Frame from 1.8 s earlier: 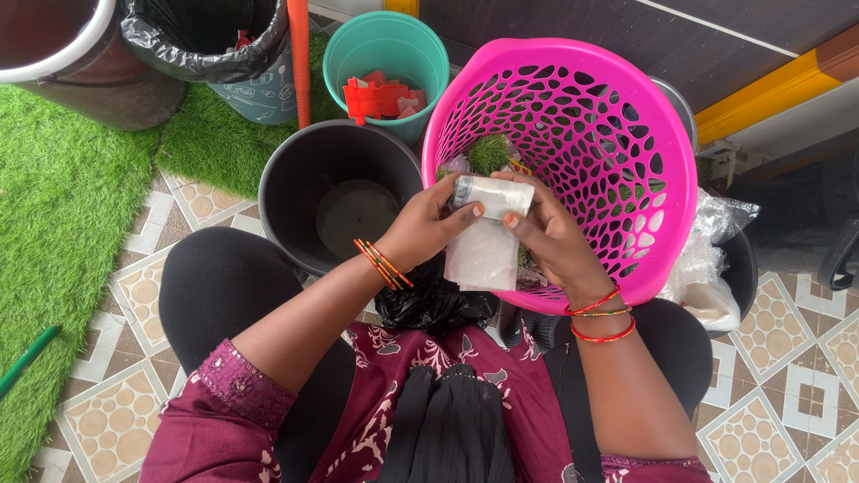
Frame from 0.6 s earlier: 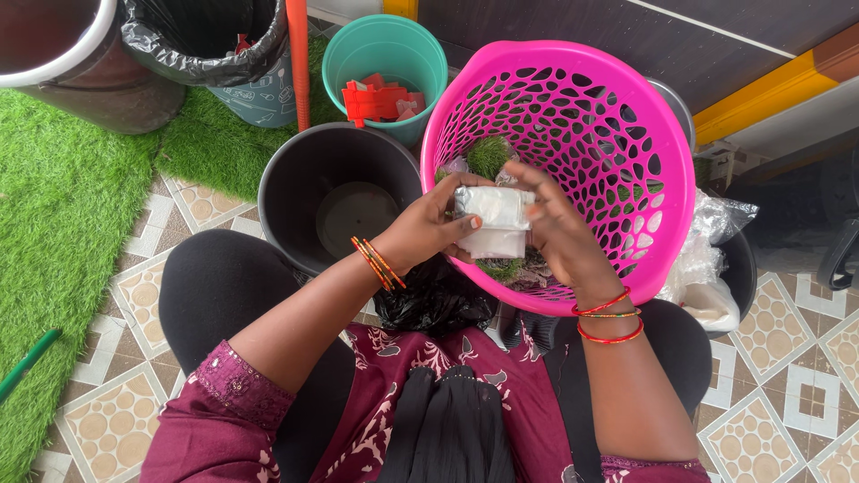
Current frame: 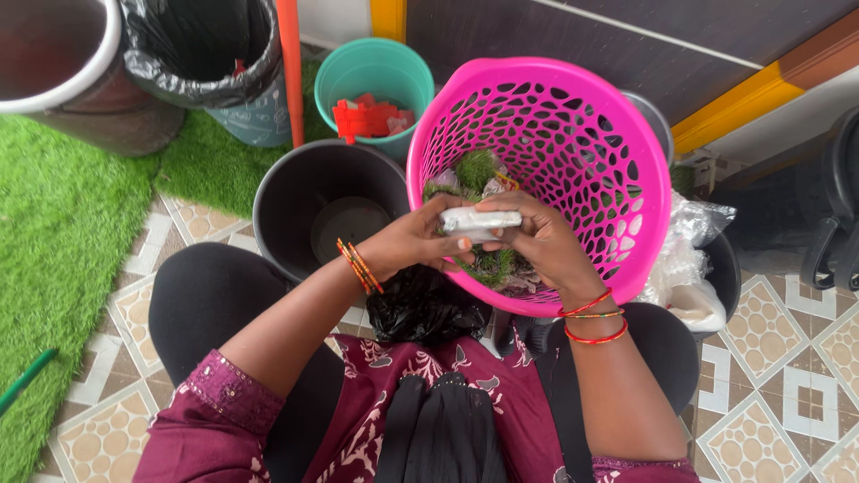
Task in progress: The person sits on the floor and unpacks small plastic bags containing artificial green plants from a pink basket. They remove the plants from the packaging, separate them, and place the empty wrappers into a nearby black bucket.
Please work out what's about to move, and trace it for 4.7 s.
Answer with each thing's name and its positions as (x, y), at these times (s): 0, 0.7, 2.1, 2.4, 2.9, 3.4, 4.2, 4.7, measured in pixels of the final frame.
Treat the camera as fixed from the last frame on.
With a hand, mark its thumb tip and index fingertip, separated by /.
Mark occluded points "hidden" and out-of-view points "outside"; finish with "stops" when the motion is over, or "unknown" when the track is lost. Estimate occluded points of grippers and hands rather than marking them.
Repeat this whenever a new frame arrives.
white folded plastic wrapper: (479, 223) (589, 245) (699, 270) (672, 278) (694, 279) (721, 279) stops
yellow printed sachet: (506, 181) (506, 181) (506, 181) (506, 181) (506, 181) (510, 189) (515, 200) (523, 190)
left hand: (462, 236)/(469, 209) (553, 261)/(557, 219) (682, 283)/(690, 264) (660, 290)/(658, 279) (703, 273)/(709, 253) (594, 161)/(601, 150) (508, 192)/(505, 182) (509, 171)/(508, 171)
right hand: (495, 233)/(483, 207) (584, 250)/(573, 216) (697, 277)/(692, 267) (663, 290)/(657, 287) (695, 260)/(692, 255) (613, 171)/(605, 165) (512, 202)/(507, 201) (536, 197)/(533, 192)

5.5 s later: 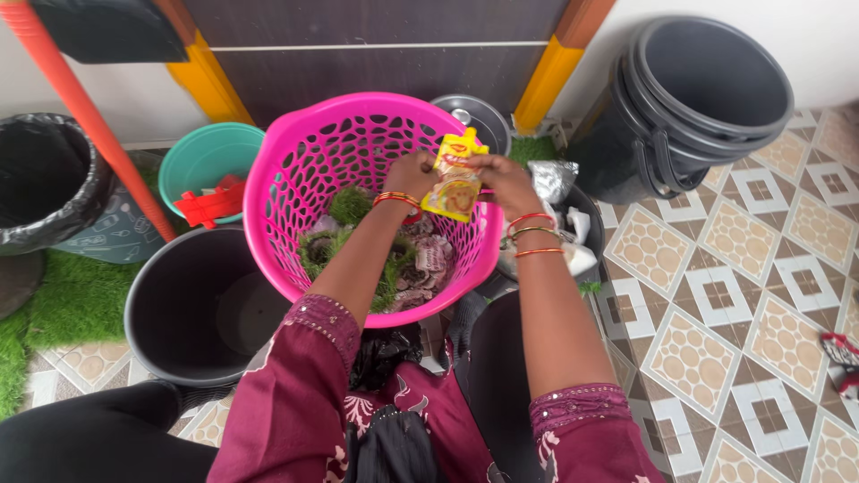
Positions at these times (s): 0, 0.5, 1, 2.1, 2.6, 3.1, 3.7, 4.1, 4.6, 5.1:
yellow printed sachet: (455, 176) (551, 202) (566, 221) (584, 225) stops
translucent pinkish plastic bag: (323, 225) (323, 225) (323, 225) hidden hidden (336, 172) (316, 223) (307, 269) (288, 245) (295, 242)
left hand: (440, 177)/(435, 169) (538, 205)/(531, 192) (550, 219)/(553, 206) (339, 217)/(336, 219) (340, 228)/(339, 225) (340, 174)/(338, 165) (314, 228)/(291, 193) (299, 257)/(290, 248) (266, 245)/(266, 227) (258, 255)/(279, 236)
right hand: (479, 173)/(470, 165) (570, 200)/(564, 189) (577, 207)/(574, 203) (342, 197)/(339, 202) (319, 219)/(319, 220) (348, 174)/(340, 174) (359, 204)/(347, 181) (341, 238)/(328, 223) (340, 245)/(345, 213) (375, 222)/(373, 210)

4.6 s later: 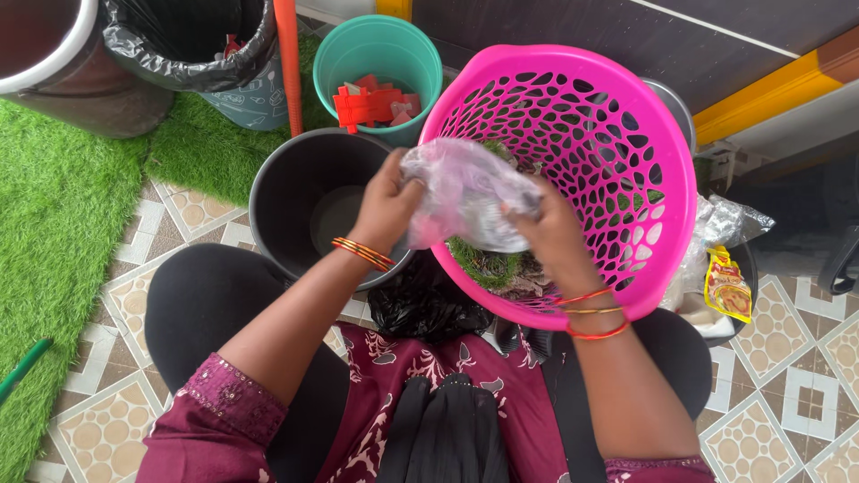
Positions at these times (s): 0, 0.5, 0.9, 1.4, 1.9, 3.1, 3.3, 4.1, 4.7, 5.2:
translucent pinkish plastic bag: (467, 195) (482, 197) (480, 194) (503, 212) (490, 252) (457, 247) (463, 248) (471, 250) (483, 235) (476, 229)
left hand: (424, 179)/(428, 159) (435, 193)/(439, 174) (436, 192)/(441, 188) (422, 205)/(442, 195) (431, 205)/(444, 198) (463, 224)/(470, 206) (464, 227)/(465, 203) (468, 224)/(478, 217) (469, 227)/(473, 208) (470, 233)/(473, 211)
right hand: (501, 210)/(513, 176) (546, 200)/(545, 186) (528, 222)/(528, 191) (573, 212)/(568, 187) (555, 220)/(543, 234) (488, 241)/(485, 203) (477, 237)/(483, 203) (511, 230)/(495, 211) (502, 237)/(489, 212) (513, 227)/(497, 198)

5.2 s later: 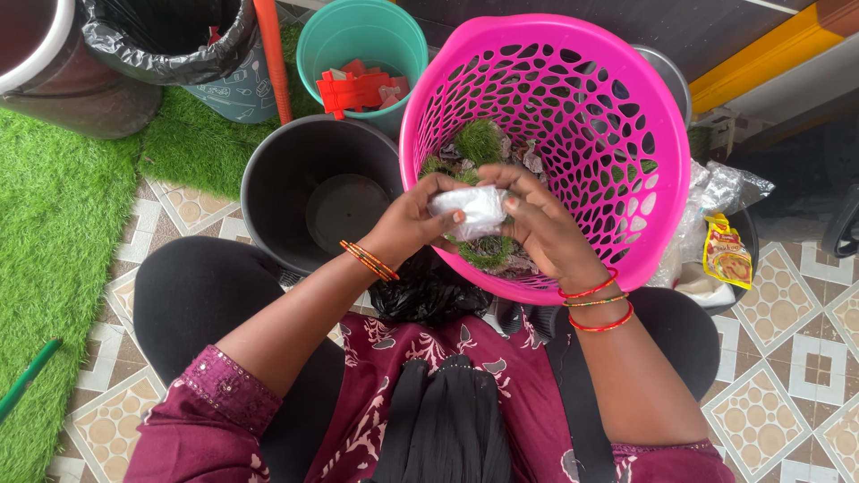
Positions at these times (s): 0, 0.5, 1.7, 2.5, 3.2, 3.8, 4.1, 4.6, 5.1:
translucent pinkish plastic bag: (468, 211) (538, 205) (696, 238) (704, 241) (711, 245) stops
long artificial grass strip: (486, 250) (486, 250) (486, 250) (486, 250) (505, 223) (549, 206) (631, 202) (597, 202) (509, 232)
left hand: (462, 215)/(466, 193) (537, 213)/(536, 193) (715, 210)/(700, 217) (686, 156)/(682, 151) (478, 219)/(484, 192) (524, 192)/(519, 173) (544, 181)/(536, 147) (463, 177)/(464, 147) (448, 230)/(490, 205)
right hand: (505, 207)/(487, 178) (565, 214)/(559, 202) (680, 242)/(698, 227) (705, 194)/(699, 181) (516, 236)/(500, 217) (536, 187)/(533, 183) (563, 179)/(567, 149) (567, 192)/(537, 168) (481, 197)/(479, 185)

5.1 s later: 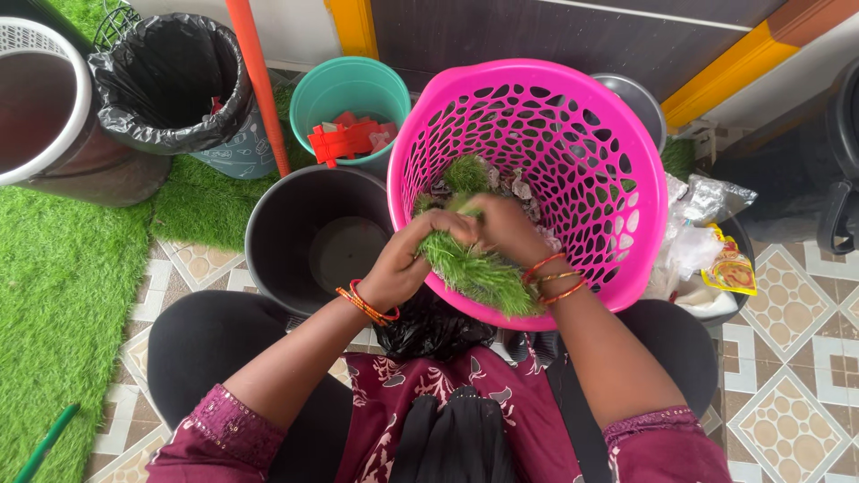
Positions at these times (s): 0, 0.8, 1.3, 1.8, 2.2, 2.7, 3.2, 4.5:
long artificial grass strip: (470, 262) (450, 205) (430, 234) (473, 217) (424, 238) (460, 205) (432, 219) (463, 225)
left hand: (424, 262)/(458, 236) (403, 181)/(450, 195) (412, 188)/(433, 173) (478, 267)/(475, 240) (407, 179)/(445, 177) (479, 257)/(502, 252) (427, 203)/(435, 174) (459, 235)/(461, 202)
right hand: (462, 224)/(460, 213) (440, 262)/(416, 234) (465, 262)/(444, 253) (484, 181)/(467, 170) (450, 295)/(439, 297) (476, 187)/(457, 173) (456, 229)/(453, 207) (457, 225)/(445, 196)

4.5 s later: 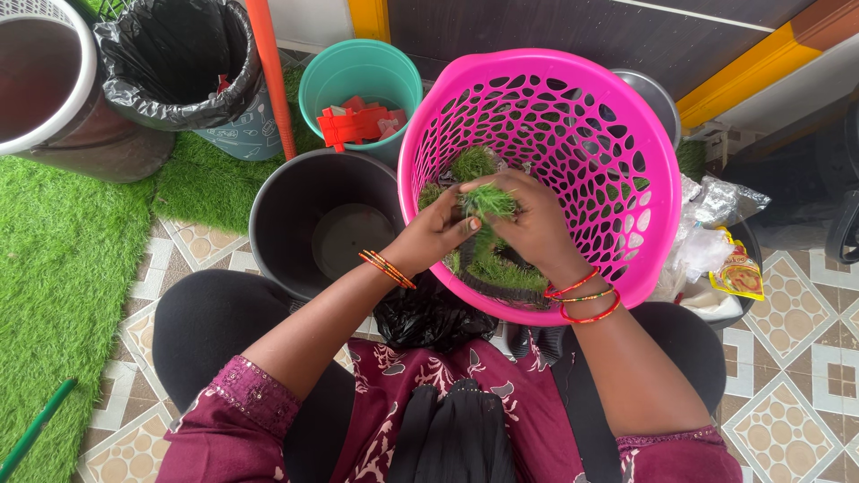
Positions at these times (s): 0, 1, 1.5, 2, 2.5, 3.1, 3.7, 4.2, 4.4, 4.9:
long artificial grass strip: (487, 212) (486, 224) (479, 209) (477, 216) (481, 205) (481, 209) (485, 205) (500, 203) (481, 223) (557, 165)
left hand: (473, 225)/(476, 191) (477, 219)/(468, 227) (461, 211)/(464, 183) (455, 203)/(466, 206) (466, 212)/(468, 175) (454, 210)/(464, 191) (472, 224)/(479, 179) (510, 260)/(508, 248) (521, 265)/(511, 259) (501, 179)/(509, 150)
right hand: (477, 213)/(467, 182) (506, 218)/(483, 186) (479, 222)/(472, 176) (501, 214)/(473, 199) (481, 214)/(476, 171) (496, 214)/(476, 199) (476, 219)/(474, 173) (497, 218)/(488, 182) (486, 238)/(465, 204) (576, 193)/(586, 147)

